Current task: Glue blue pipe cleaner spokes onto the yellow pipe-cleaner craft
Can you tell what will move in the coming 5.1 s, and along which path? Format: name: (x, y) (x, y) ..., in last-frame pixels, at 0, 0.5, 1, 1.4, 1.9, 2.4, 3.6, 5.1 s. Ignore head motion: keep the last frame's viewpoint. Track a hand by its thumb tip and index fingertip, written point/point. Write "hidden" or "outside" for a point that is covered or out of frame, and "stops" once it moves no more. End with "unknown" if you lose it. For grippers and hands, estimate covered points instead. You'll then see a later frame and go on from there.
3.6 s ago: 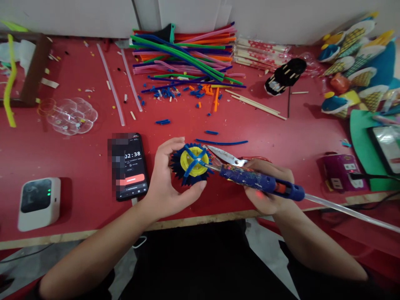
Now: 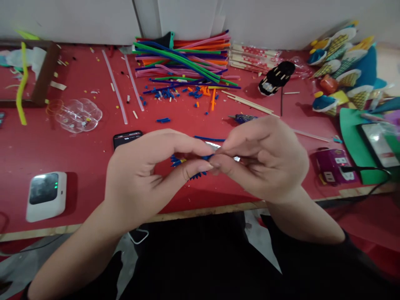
yellow and blue pipe-cleaner craft: (191, 167) (191, 167) (191, 167) (191, 167) (191, 167) (191, 167) (191, 167) (191, 157)
short blue pipe cleaner piece: (209, 157) (216, 161) (217, 176) (218, 174) (218, 167) (213, 152) (202, 152) (201, 154)
left hand: (211, 162)/(219, 160) (217, 158)/(219, 169) (232, 175)/(215, 178) (222, 160)/(210, 170) (212, 149)/(203, 158) (201, 145)/(208, 149) (180, 149)/(194, 144) (204, 174)/(184, 138)
right hand: (208, 162)/(219, 160) (217, 175)/(218, 179) (221, 196)/(218, 201) (226, 180)/(220, 189) (233, 167)/(217, 179) (221, 155)/(218, 162) (210, 153)/(209, 155) (209, 155)/(207, 157)

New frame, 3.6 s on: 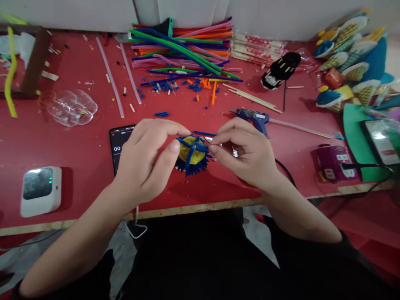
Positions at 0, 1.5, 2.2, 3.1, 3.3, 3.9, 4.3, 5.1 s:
yellow and blue pipe-cleaner craft: (191, 152) (189, 152) (189, 152) (186, 150) (186, 165) stops
scissors with yellow and red handles: (236, 153) (236, 153) (236, 153) (236, 153) (236, 153) (249, 159) (255, 142) (239, 147)
long blue pipe cleaner: (208, 134) (208, 134) (208, 134) (208, 134) (208, 134) (221, 135) (207, 113) (201, 121)
left hand: (177, 143)/(192, 138) (202, 170)/(182, 132) (197, 165)/(179, 131) (191, 163)/(175, 125) (184, 166)/(172, 121) (206, 138)/(207, 137) (193, 120)/(191, 123) (193, 135)/(192, 138)
right hand: (209, 148)/(208, 150) (208, 150)/(206, 152) (202, 144)/(200, 148) (228, 121)/(223, 121) (243, 142)/(240, 146) (259, 179)/(259, 176) (243, 160)/(255, 172) (245, 161)/(249, 159)

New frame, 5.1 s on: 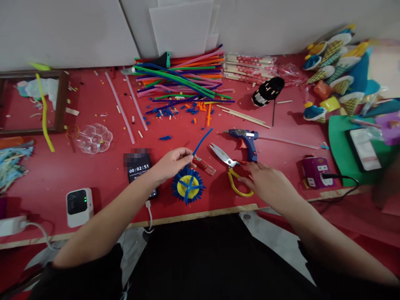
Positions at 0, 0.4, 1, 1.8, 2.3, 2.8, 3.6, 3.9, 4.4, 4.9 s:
scissors with yellow and red handles: (232, 164) (236, 182) stops
long blue pipe cleaner: (199, 145) (197, 137) (183, 128) (182, 133) (180, 134) (166, 130) (165, 136) stops
left hand: (194, 157)/(193, 160) (197, 152)/(188, 155) (181, 149)/(174, 148) (178, 151)/(168, 150) (175, 150)/(170, 146) (166, 149)/(165, 146) (165, 153)/(169, 154) stops
right hand: (239, 174)/(242, 171) (194, 164)/(188, 143) (185, 156)/(175, 138) (174, 157)/(171, 139) (184, 137)/(180, 145) (213, 125)/(208, 141) (208, 166)/(209, 172) (204, 165)/(198, 169) (203, 190)/(201, 192) (221, 151)/(223, 158)

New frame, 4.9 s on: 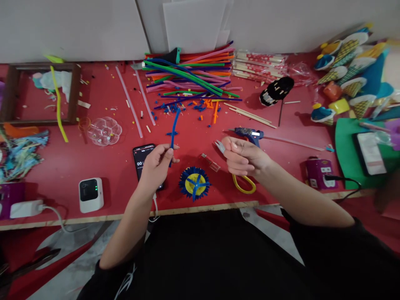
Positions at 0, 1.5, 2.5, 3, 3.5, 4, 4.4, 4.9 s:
scissors with yellow and red handles: (234, 167) (234, 167) (234, 167) (234, 167) (235, 162) (228, 179) (229, 170) (225, 170)
long blue pipe cleaner: (174, 133) (206, 132) (169, 99) (182, 129) (193, 162) (197, 145) (198, 147) (196, 149)
translucent red lighter: (211, 163) (211, 163) (205, 160) (240, 114) (240, 121) stops
left hand: (172, 149)/(177, 148) (192, 131)/(195, 134) (170, 119)/(172, 113) (181, 135)/(182, 142) (192, 169)/(196, 176) (188, 153)/(193, 151) (190, 154)/(197, 148) (189, 155)/(196, 148)
right hand: (228, 146)/(229, 154) (194, 117)/(188, 117) (212, 162)/(213, 160) (239, 120)/(244, 122) (245, 178)/(246, 173) (224, 184)/(236, 184) (222, 176)/(236, 183) (219, 176)/(234, 183)

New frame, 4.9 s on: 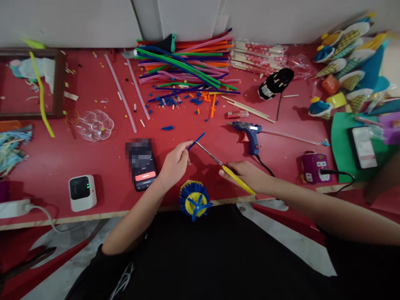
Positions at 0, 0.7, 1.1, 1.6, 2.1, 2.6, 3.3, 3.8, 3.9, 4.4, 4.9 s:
yellow and blue pipe-cleaner craft: (195, 201) (195, 201) (195, 201) (195, 201) (195, 201) (195, 201) (195, 201) (195, 201) (195, 201) (196, 194) (198, 186)
long blue pipe cleaner: (193, 144) (192, 145) (188, 148) (192, 143) (193, 142) (193, 141) (190, 140) (173, 141) stops
left hand: (185, 151)/(193, 143) (187, 152)/(190, 148) (182, 152)/(188, 150) (185, 150)/(189, 142) (186, 149)/(189, 142) (187, 147)/(190, 140) (184, 144)/(188, 136) (193, 216)/(196, 166) (194, 237)/(197, 178) (197, 212)/(199, 186) (206, 209)/(203, 173)
right hand: (215, 172)/(231, 178) (213, 170)/(232, 177) (214, 170)/(234, 176) (217, 170)/(233, 179) (214, 172)/(231, 179) (214, 172)/(230, 179) (214, 168)/(234, 173) (231, 167)/(232, 163) (240, 157)/(240, 157) (227, 129)/(219, 126) (218, 128)/(212, 131)

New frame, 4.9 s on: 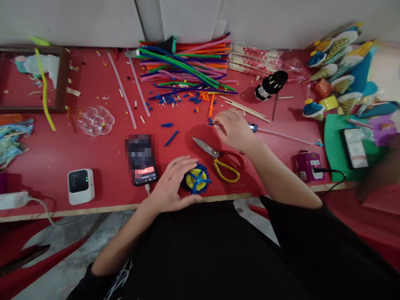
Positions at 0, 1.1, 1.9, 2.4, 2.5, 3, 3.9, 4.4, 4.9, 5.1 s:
scissors with yellow and red handles: (217, 155) (217, 155) (217, 155) (219, 155) (221, 161) (236, 193) (234, 198) (237, 182) (230, 161) (230, 161)
short blue pipe cleaner piece: (212, 122) (205, 179) (209, 180) (208, 178) (208, 176) (205, 167) stops
left hand: (203, 202)/(201, 167) (206, 184)/(208, 180) (205, 180)/(208, 180) (200, 179)/(199, 185) (199, 178)/(198, 184) (194, 169)/(197, 176) (195, 169)/(199, 175) (196, 170)/(199, 172) (197, 166)/(197, 165) (199, 166)/(197, 166)
right hand: (216, 126)/(210, 128) (209, 179)/(208, 181) (218, 180)/(212, 179) (231, 173)/(229, 167) (230, 175)/(233, 172) (243, 208)/(244, 216) (240, 214)/(241, 217) (229, 189)/(240, 194) (225, 168)/(223, 161) (212, 170)/(207, 166)

